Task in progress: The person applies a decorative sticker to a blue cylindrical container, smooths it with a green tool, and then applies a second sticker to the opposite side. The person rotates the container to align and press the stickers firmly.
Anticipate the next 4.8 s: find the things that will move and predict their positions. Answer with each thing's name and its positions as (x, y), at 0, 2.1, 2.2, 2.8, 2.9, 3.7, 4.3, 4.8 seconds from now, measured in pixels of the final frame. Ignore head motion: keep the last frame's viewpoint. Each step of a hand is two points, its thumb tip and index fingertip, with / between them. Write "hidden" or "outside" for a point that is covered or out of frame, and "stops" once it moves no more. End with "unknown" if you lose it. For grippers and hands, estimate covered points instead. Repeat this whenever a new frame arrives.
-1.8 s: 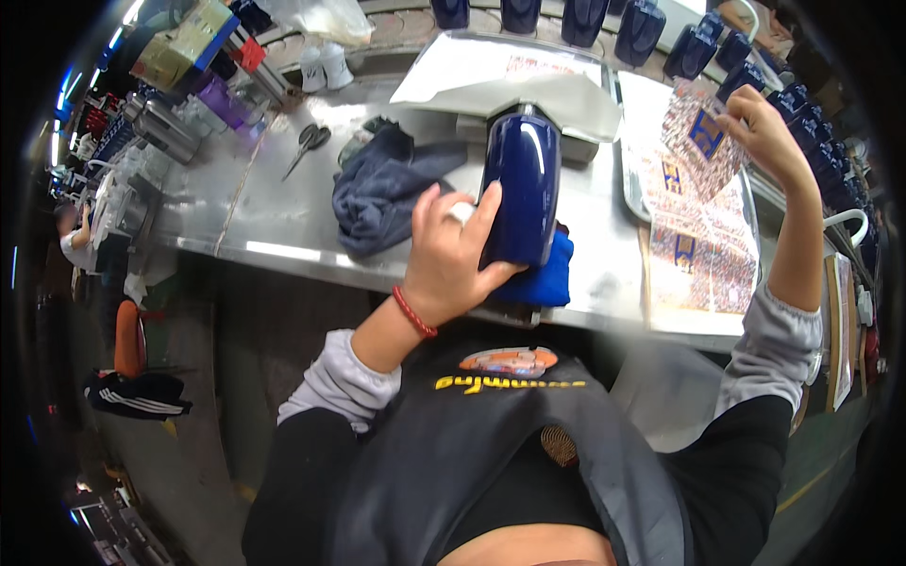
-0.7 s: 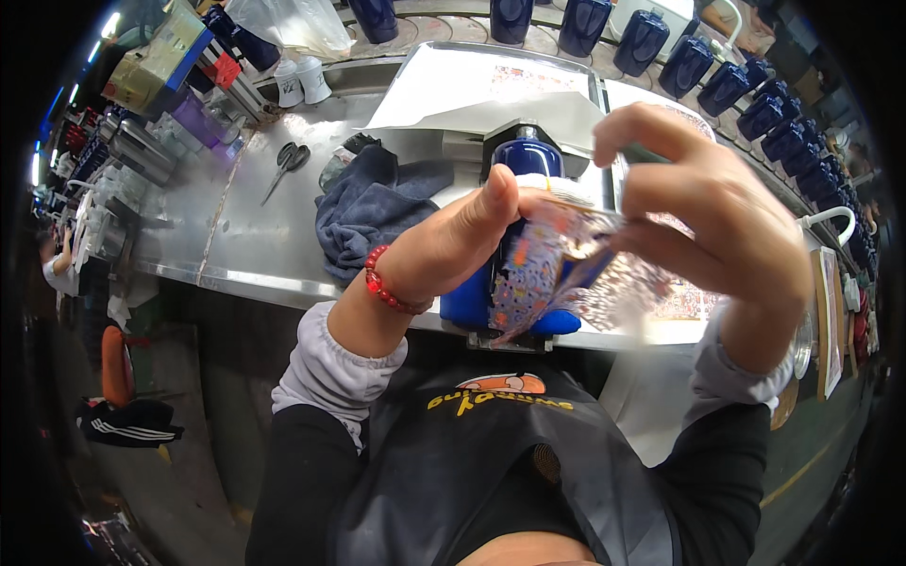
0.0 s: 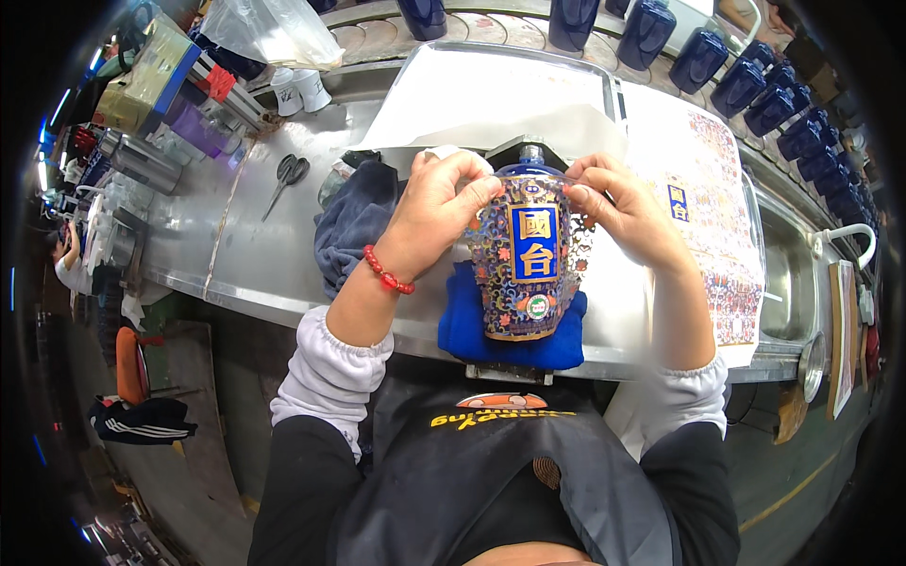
left hand: (495, 186)/(487, 195) (505, 320)/(495, 222) (504, 319)/(493, 220) (518, 285)/(495, 182) (519, 285)/(496, 182) (507, 286)/(491, 185) unknown
right hand: (567, 194)/(574, 207) (543, 334)/(563, 240) (545, 333)/(564, 239) (548, 288)/(571, 194) (550, 288)/(572, 195) (562, 258)/(575, 189) (549, 333)/(570, 204) (550, 339)/(570, 205)

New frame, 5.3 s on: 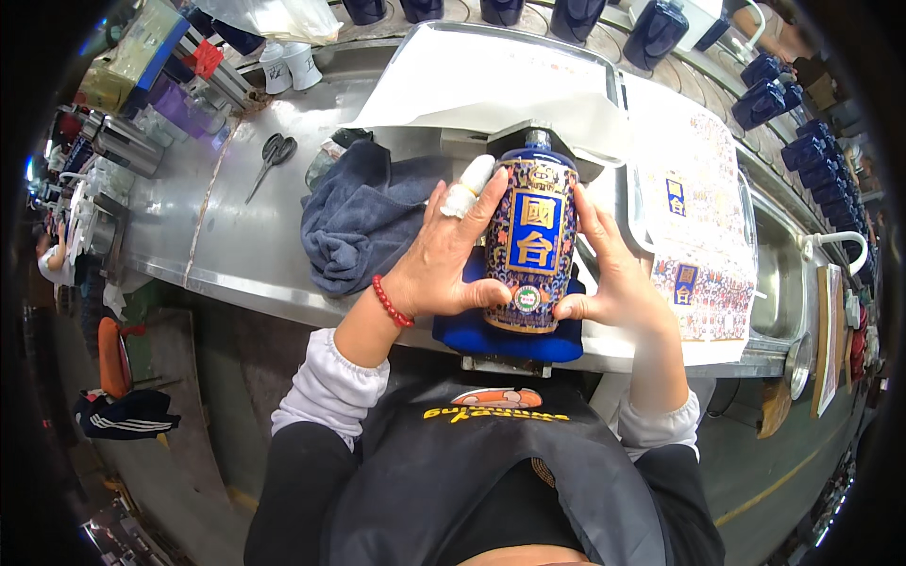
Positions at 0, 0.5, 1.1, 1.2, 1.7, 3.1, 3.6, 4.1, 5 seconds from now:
ornate patterned decal sticker: (532, 242) (533, 241) (533, 239) (532, 239) (533, 243) (534, 230) (531, 231) (530, 236) (512, 231)
left hand: (512, 305)/(498, 174) (505, 312)/(500, 172) (503, 318)/(509, 180) (502, 317)/(509, 179) (508, 320)/(505, 178) (547, 340)/(508, 224) (541, 348)/(480, 226) (525, 357)/(482, 264) (507, 316)/(501, 239)
right hand: (550, 324)/(573, 188) (558, 332)/(576, 181) (550, 329)/(577, 184) (551, 329)/(579, 185) (577, 290)/(592, 187) (574, 261)/(575, 252) (577, 249)/(577, 246) (581, 258)/(589, 243) (579, 304)/(589, 261)

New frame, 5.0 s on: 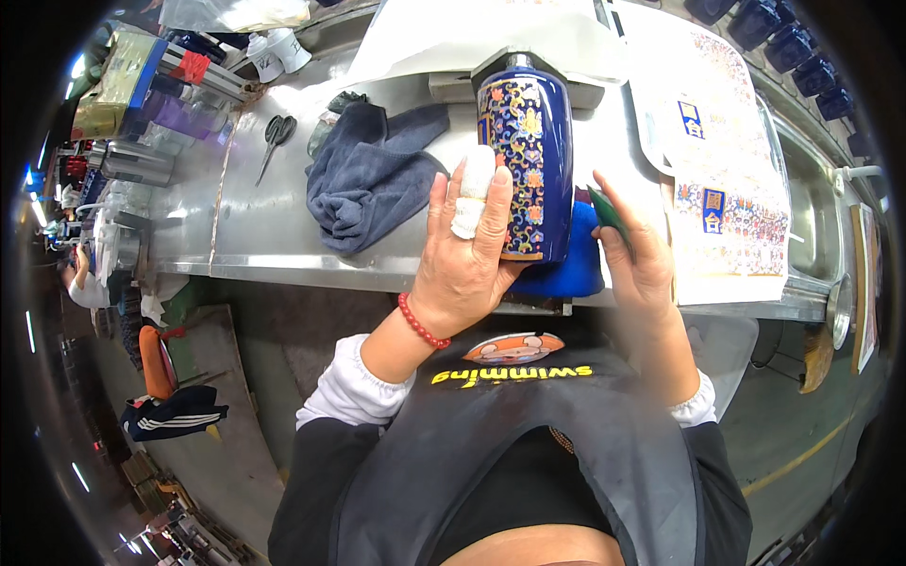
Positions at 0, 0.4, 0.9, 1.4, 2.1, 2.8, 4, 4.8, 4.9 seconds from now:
ornate patterned decal sticker: (512, 164) (510, 144) (508, 101) (505, 88) (515, 152) (505, 149) (508, 163) (528, 165) (527, 164)
green squeegee card: (607, 214) hidden hidden hidden (575, 229) (574, 234) (564, 217) (600, 252) (594, 250)
left hand: (522, 256)/(498, 171) (533, 267)/(547, 201) (598, 273)/(549, 131) (612, 226)/(559, 90) (573, 295)/(518, 155) (553, 316)/(520, 210) (518, 254)/(473, 161) (518, 263)/(480, 149) (498, 250)/(476, 152)
right hand: (597, 236)/(600, 187) (569, 246)/(570, 190) (579, 251)/(576, 192) (579, 253)/(571, 193) (574, 252)/(572, 189) (579, 251)/(575, 187) (566, 203)/(571, 177) (591, 260)/(591, 236) (596, 250)/(597, 228)

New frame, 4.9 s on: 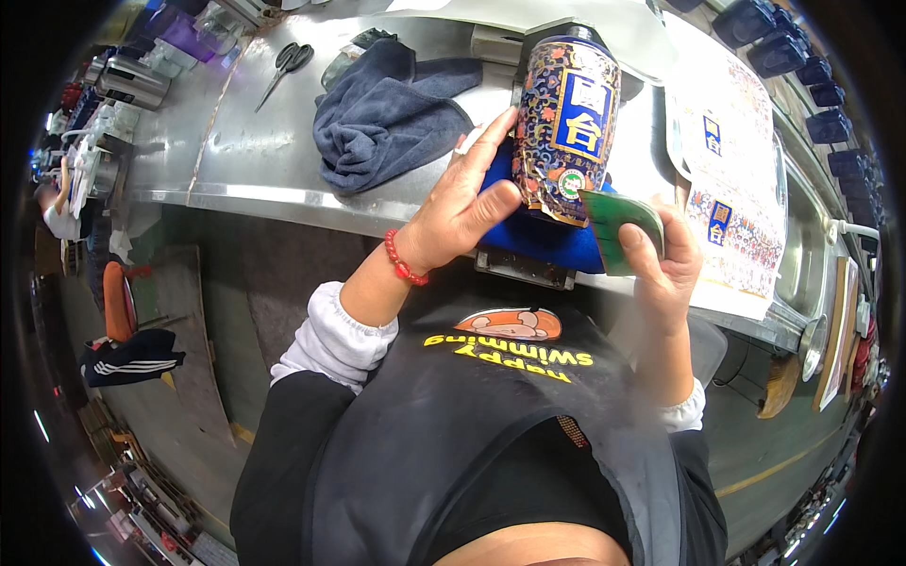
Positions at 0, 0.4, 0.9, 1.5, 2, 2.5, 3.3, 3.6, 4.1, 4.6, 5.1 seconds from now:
green squeegee card: (620, 229) (618, 227) (622, 227) (583, 214) (605, 111) (571, 212) (633, 203) (631, 203) (631, 199) (636, 201) (639, 202)
left hand: (531, 208)/(515, 109) (528, 267)/(523, 186) (519, 259)/(516, 196) (526, 237)/(512, 170) (541, 231)/(502, 126) (547, 229)/(515, 120) (527, 238)/(525, 192) (550, 162)/(517, 111) (530, 159)/(518, 110) (492, 192)/(532, 177) (505, 193)/(531, 182)
right hand: (622, 229)/(625, 209) (618, 221)/(620, 204) (621, 222)/(621, 206) (595, 260)/(582, 231) (603, 136)/(598, 98) (598, 192)/(586, 154) (639, 193)/(636, 183) (637, 191)/(633, 179) (638, 186)/(634, 176) (642, 192)/(638, 176) (647, 194)/(642, 178)

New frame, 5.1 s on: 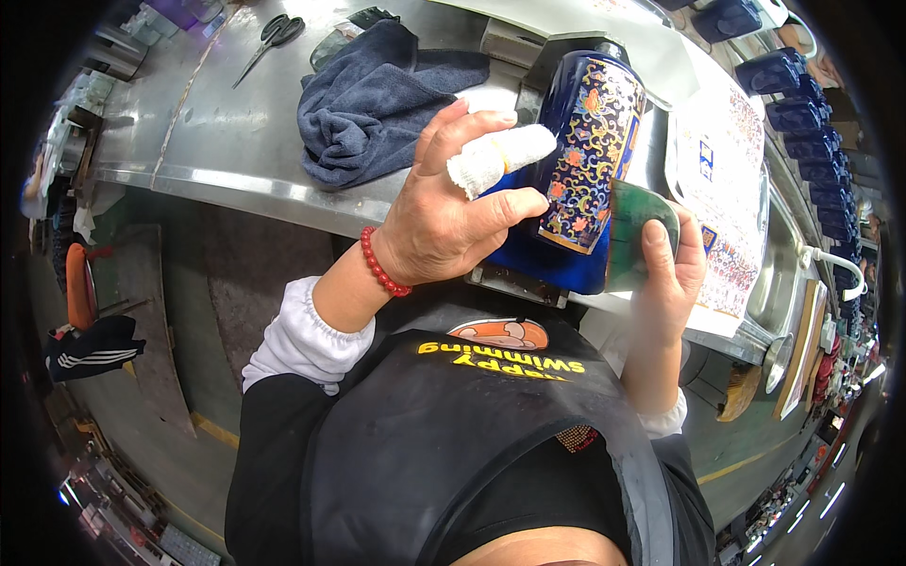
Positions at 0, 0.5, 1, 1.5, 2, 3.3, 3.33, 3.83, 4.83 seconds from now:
green squeegee card: (641, 231) (643, 231) (648, 234) (648, 239) (647, 243) (634, 255) (634, 255) (630, 260) (646, 245)
left hand: (509, 209)/(541, 203) (507, 208)/(539, 200) (505, 226)/(551, 210) (501, 238)/(542, 226) (499, 235)/(539, 219) (525, 228)/(521, 196) (522, 228)/(521, 197) (492, 235)/(535, 233) (532, 217)/(516, 162)
right hand: (650, 225)/(646, 207) (648, 223)/(647, 210) (654, 226)/(654, 210) (653, 232)/(652, 216) (651, 234)/(650, 219) (639, 254)/(643, 229) (639, 256)/(644, 230) (636, 257)/(638, 237) (651, 246)/(659, 214)

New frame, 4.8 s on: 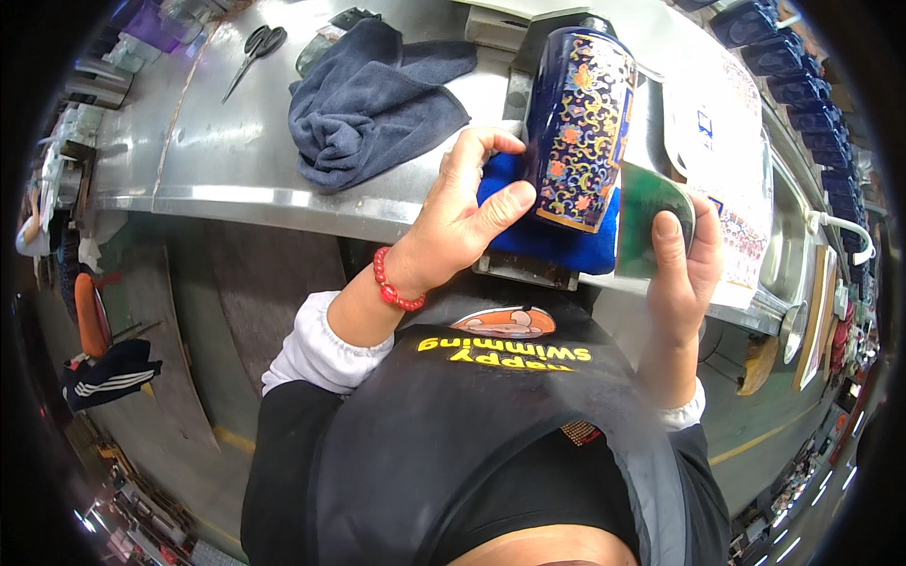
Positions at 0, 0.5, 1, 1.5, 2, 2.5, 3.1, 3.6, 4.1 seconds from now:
ornate patterned decal sticker: (589, 130) (588, 131) (599, 127) (593, 128) (588, 131) (591, 130) (589, 132) (585, 114) (605, 148)
green squeegee card: (653, 216) (618, 195) hidden hidden hidden (650, 204) (638, 245) (601, 174) (625, 124)
left hand: (534, 198)/(512, 144) (556, 204)/(508, 108) (618, 204)/(575, 62) (626, 172)/(566, 50) (602, 109)/(553, 35) (570, 163)/(521, 70) (554, 270)/(505, 105) (550, 226)/(506, 121) (559, 226)/(520, 117)
right hand: (658, 217)/(662, 183) (585, 236)/(589, 175) (576, 233)/(608, 153) (566, 243)/(594, 160) (565, 243)/(595, 159) (625, 211)/(659, 153) (630, 225)/(639, 198) (613, 161)/(610, 113) (628, 117)/(631, 70)

